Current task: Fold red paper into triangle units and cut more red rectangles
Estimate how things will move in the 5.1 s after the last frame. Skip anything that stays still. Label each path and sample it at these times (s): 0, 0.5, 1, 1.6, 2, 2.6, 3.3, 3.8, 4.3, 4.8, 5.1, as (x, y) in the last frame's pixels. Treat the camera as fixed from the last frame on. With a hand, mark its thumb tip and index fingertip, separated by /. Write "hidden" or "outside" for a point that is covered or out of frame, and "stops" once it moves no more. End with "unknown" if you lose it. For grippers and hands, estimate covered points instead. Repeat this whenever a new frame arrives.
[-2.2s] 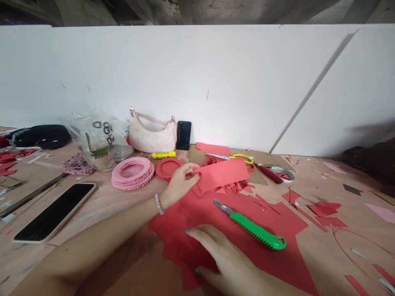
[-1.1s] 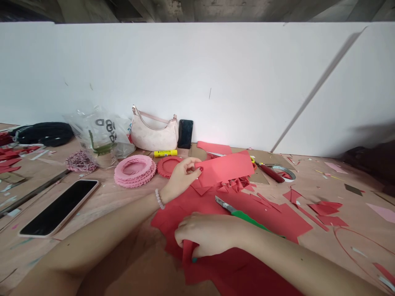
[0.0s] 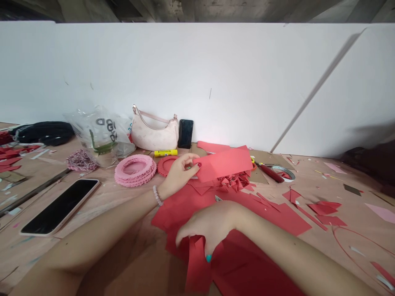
long red paper strip: (224, 164) (224, 163) (222, 160) (218, 190) (196, 143) (210, 155) (233, 198) (241, 221) (240, 219) (235, 220) (228, 231)
small red paper square: (197, 248) (188, 258) (185, 250) (182, 249) (196, 189) (230, 178) (215, 189) (212, 194) (219, 193) (220, 196) (221, 199)
left hand: (200, 165)/(200, 159) (201, 165)/(201, 160) (200, 166)/(199, 160) (194, 182)/(195, 181) (188, 158)/(189, 159) (197, 169)/(195, 172) unknown
right hand: (207, 257)/(180, 255) (199, 250)/(189, 251) (194, 242)/(189, 253) (186, 252)/(183, 261) (200, 185)/(195, 179) (230, 177)/(234, 184) (224, 180)/(219, 183) (223, 180)/(222, 189) (224, 175)/(224, 184) (224, 176)/(227, 185) (227, 185)/(227, 190)

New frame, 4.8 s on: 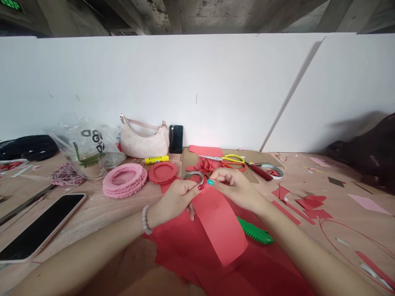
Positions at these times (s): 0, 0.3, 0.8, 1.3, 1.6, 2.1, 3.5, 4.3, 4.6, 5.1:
green utility knife: (252, 231) (252, 231) (252, 231) (230, 229) (223, 230) (223, 226) (214, 230) (210, 228) stops
long red paper strip: (220, 224) (214, 236) (182, 241) (177, 248) (176, 248) (174, 255) (172, 241) stops
small red paper square: (206, 201) (208, 203) (188, 212) (193, 213) (195, 215) (195, 222) (190, 225) stops
left hand: (204, 187)/(195, 202) (201, 189)/(189, 200) (190, 196)/(180, 206) (188, 224)/(194, 203) (186, 227)/(195, 207) (183, 239)/(199, 214) (182, 256)/(200, 216) (181, 259)/(198, 216) (182, 261)/(195, 216) (180, 266)/(191, 217)
right hand: (210, 180)/(213, 188) (214, 189)/(213, 194) (230, 212)/(237, 215) (240, 236)/(233, 235) (231, 237)/(226, 238) (229, 233)/(216, 228) (222, 239)/(206, 229) (218, 233)/(204, 224) (219, 234)/(206, 226) (220, 236)/(205, 227)

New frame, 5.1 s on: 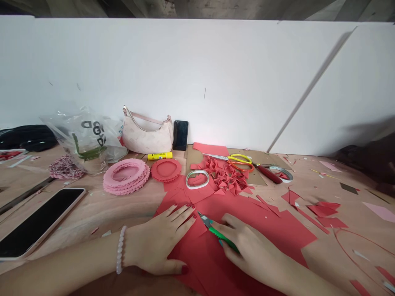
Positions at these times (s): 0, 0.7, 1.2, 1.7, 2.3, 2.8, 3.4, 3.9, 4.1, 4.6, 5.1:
green utility knife: (220, 235) (223, 226) (234, 233) (238, 236) stops
long red paper strip: (177, 250) (177, 250) (167, 248) (179, 234) (181, 244) (188, 247) (194, 244) (209, 239) (210, 238) (214, 240) (217, 240)
small red paper square: (195, 229) (195, 229) (189, 213) (193, 196) (193, 205) (193, 212) (192, 214) (200, 202) (201, 201) (204, 205) (206, 207)
left hand: (185, 274)/(197, 219) (190, 255)/(196, 221) (187, 213)/(187, 212) (191, 192)/(193, 195) (190, 209)/(194, 203) (183, 214)/(185, 211) (184, 215)/(183, 213) (196, 200)/(185, 203) (196, 199)/(184, 200) (201, 197)/(187, 205) (201, 200)/(187, 205)
right hand: (228, 242)/(212, 231) (232, 232)/(216, 220) (245, 235)/(225, 227) unknown

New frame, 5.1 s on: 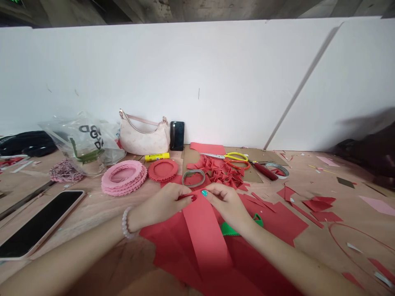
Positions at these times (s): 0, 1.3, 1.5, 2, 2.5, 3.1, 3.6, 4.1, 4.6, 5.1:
long red paper strip: (206, 234) (206, 177) (212, 180) (210, 181) (212, 180) (190, 220) (196, 209) (200, 177) (183, 161) (193, 167)
small red paper square: (198, 204) (189, 181) (191, 184) (196, 196) (197, 198) (198, 200) (199, 195) (195, 194) stops
left hand: (194, 198)/(180, 202) (192, 182)/(185, 195) (193, 188)/(190, 202) (191, 182)/(192, 184) (191, 186)/(193, 189) (191, 185)/(186, 193) (190, 181)/(188, 189) (185, 181)/(187, 182) (175, 169)/(177, 171) (181, 176)/(183, 177)
right hand: (203, 191)/(202, 198) (195, 204)/(192, 203) (203, 192)/(203, 201) (203, 192)/(209, 201) (203, 192)/(212, 199) (209, 205)/(195, 195) (206, 197)/(203, 188) (203, 197)/(202, 191) (204, 190)/(199, 188) (204, 187)/(200, 170)

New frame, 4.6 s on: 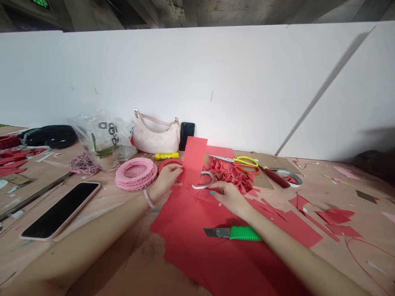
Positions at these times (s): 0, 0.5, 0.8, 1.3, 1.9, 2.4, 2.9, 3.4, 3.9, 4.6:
green utility knife: (238, 234) (238, 234) (238, 234) (238, 234) (238, 234) (238, 234) (238, 234) (253, 239) (254, 246) (246, 240)
long red paper strip: (194, 161) (204, 169) (216, 174) (218, 178) (220, 208) (227, 219) (227, 220) (202, 213) (195, 234) (195, 239)
small red paper square: (204, 196) (204, 196) (204, 195) (205, 194) (208, 206) (215, 207) (219, 203) (209, 202) (209, 219) (206, 229)
left hand: (186, 169)/(188, 171) (192, 176)/(193, 177) (195, 178)/(200, 178) (204, 185)/(208, 185) (206, 190)/(197, 203) (210, 200)/(200, 213) (211, 197)/(216, 199) (201, 201)/(210, 193) (196, 226)/(212, 214) (198, 247)/(215, 222)
right hand: (214, 192)/(208, 189) (214, 188)/(212, 172) (217, 191)/(207, 187) (212, 194)/(205, 185) (216, 189)/(212, 193) (221, 188)/(219, 195) (227, 188)/(224, 189) (256, 246)/(250, 242) (260, 250)/(255, 246) (249, 249)/(233, 240)

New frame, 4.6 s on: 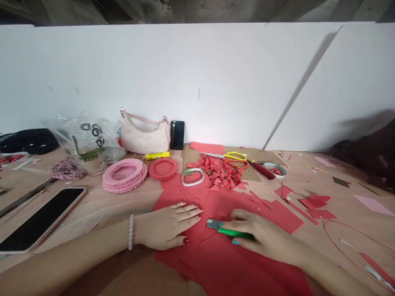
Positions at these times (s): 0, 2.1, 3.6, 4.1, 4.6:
green utility knife: (231, 231) (222, 234) (214, 224) hidden hidden
long red paper strip: (186, 234) (186, 234) (186, 234) (185, 226) (195, 218)
small red paper square: (196, 223) (196, 223) (196, 223) (194, 219) (197, 209)
left hand: (188, 242)/(205, 217) (186, 259)/(198, 215) unknown
right hand: (236, 239)/(221, 233) (233, 240)/(212, 229) (219, 225)/(206, 220) unknown

